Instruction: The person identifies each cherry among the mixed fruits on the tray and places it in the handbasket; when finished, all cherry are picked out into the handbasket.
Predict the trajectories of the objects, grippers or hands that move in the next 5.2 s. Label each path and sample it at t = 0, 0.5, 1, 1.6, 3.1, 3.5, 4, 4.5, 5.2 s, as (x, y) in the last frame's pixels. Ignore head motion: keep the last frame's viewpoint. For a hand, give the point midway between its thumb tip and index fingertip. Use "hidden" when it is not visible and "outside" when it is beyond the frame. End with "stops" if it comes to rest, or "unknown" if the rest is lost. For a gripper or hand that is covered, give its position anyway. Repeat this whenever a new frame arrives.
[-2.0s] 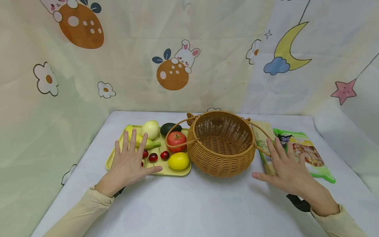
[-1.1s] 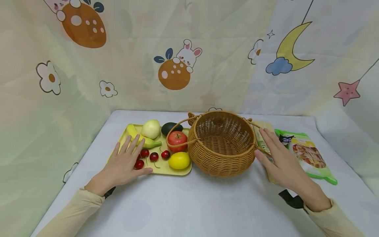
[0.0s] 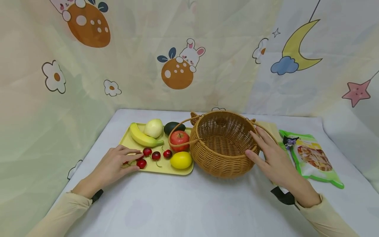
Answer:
red cherry: (142, 163) (142, 165) (141, 165) (141, 164) (208, 129) (227, 128) (237, 133) (238, 138) (238, 151)
left hand: (141, 163) (144, 167) (144, 168) (143, 167) (210, 131) (230, 130) (241, 134) (241, 140) (241, 138)

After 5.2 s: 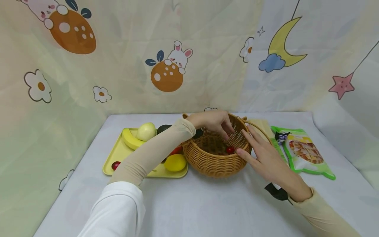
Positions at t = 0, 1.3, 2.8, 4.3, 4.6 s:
red cherry: (116, 166) (116, 166) (116, 166) (112, 164) (107, 161)
left hand: (233, 137) (206, 120) (117, 165) (114, 165) (110, 161)

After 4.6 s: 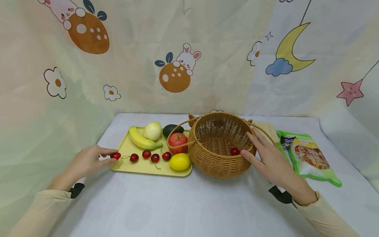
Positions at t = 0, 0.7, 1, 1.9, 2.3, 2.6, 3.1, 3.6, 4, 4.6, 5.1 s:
red cherry: (115, 156) (142, 137) (160, 130) (213, 119) (231, 119) (235, 121) (237, 130) (234, 131) (227, 145) stops
left hand: (117, 157) (142, 139) (161, 132) (215, 121) (232, 123) (237, 125) (240, 133) (237, 134) (236, 133) (237, 132) (238, 119)

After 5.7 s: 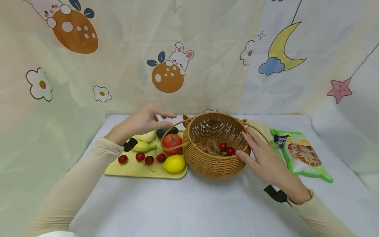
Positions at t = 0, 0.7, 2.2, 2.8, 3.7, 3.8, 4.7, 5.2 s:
red cherry: (123, 159) (123, 159) (122, 160) (123, 143) (175, 112) (179, 112) (223, 120) (225, 132)
left hand: (176, 122) (116, 160) (123, 161) (124, 145) (177, 113) (181, 113) (226, 121) (229, 131)

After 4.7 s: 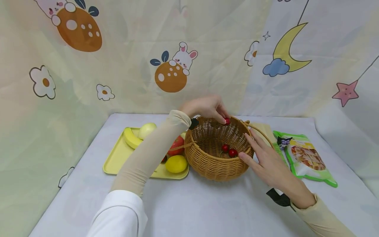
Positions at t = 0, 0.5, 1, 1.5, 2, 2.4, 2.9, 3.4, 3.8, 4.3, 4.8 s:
red cherry: (227, 120) (228, 133) (226, 136) (227, 150) stops
left hand: (229, 122) (232, 133) (230, 134) (230, 135) (230, 135) (232, 134) (239, 114) (200, 118) (158, 134) (137, 155) (151, 158)

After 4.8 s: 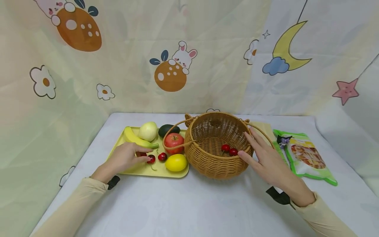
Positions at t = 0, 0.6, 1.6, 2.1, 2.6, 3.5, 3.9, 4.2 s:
red cherry: (151, 159) (152, 158) (148, 154) (146, 136) (181, 119) (229, 125) (231, 131) (229, 134)
left hand: (151, 157) (154, 159) (149, 155) (147, 138) (183, 120) (232, 125) (235, 132) (233, 134)

